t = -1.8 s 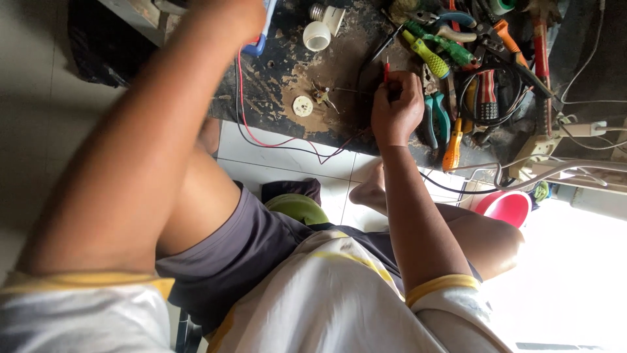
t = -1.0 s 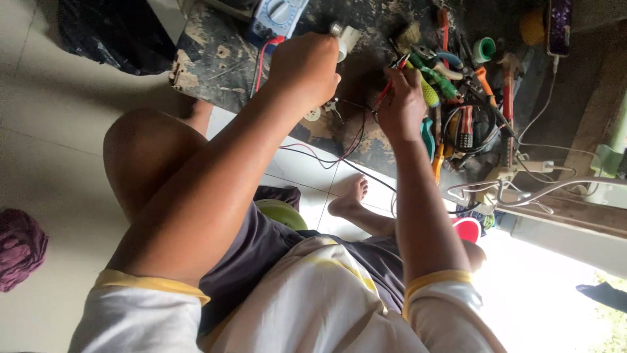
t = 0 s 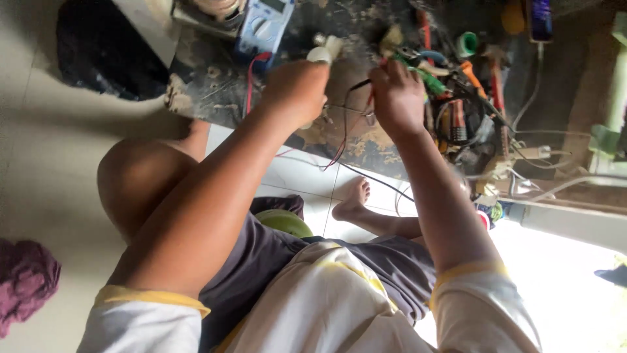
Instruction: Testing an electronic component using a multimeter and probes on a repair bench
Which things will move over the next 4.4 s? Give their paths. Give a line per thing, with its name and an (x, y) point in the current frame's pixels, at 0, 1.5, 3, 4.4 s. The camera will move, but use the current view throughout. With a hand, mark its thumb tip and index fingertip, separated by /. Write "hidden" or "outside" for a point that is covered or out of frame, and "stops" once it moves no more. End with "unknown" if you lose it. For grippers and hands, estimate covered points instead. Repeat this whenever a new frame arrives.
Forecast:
red multimeter probe: (375, 84) (334, 139) (333, 123) (332, 129)
black multimeter probe: (362, 83) (292, 115) (290, 119) (294, 122)
left hand: (321, 98)/(319, 84) (299, 119)/(300, 118) stops
right hand: (381, 83)/(372, 75) (329, 139)/(332, 137) (324, 119)/(325, 122) (322, 125)/(325, 126)

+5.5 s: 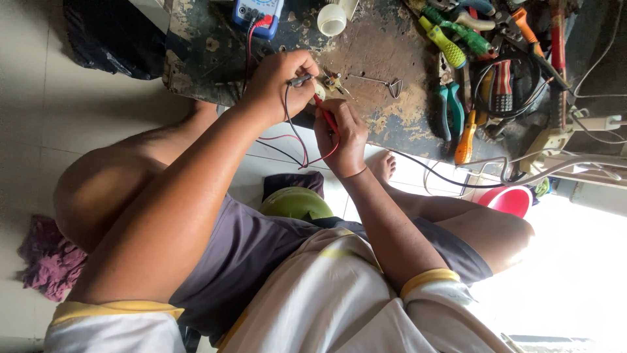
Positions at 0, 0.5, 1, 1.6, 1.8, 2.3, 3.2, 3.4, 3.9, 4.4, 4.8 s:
black multimeter probe: (302, 79) (302, 83) (300, 81) (306, 73) (310, 72) (314, 71) (316, 71) (315, 70) (315, 72) (319, 72) (310, 69)

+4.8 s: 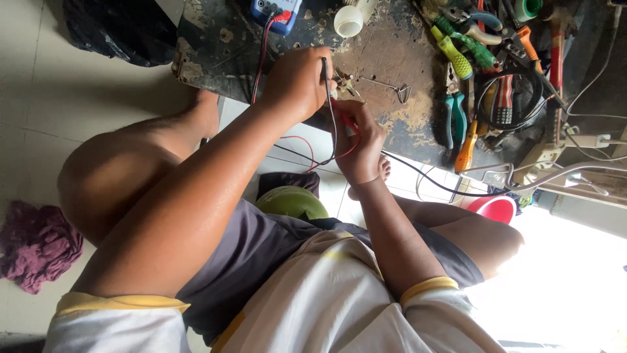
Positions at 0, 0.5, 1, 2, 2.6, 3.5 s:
red multimeter probe: (347, 121) (357, 105) (359, 103) (360, 102) (360, 107) (341, 117)
right hand: (335, 112)/(335, 105) (349, 105)/(347, 101) (352, 101)/(350, 98) (351, 100)/(351, 97) (354, 105)/(353, 101) (332, 127)/(324, 116)

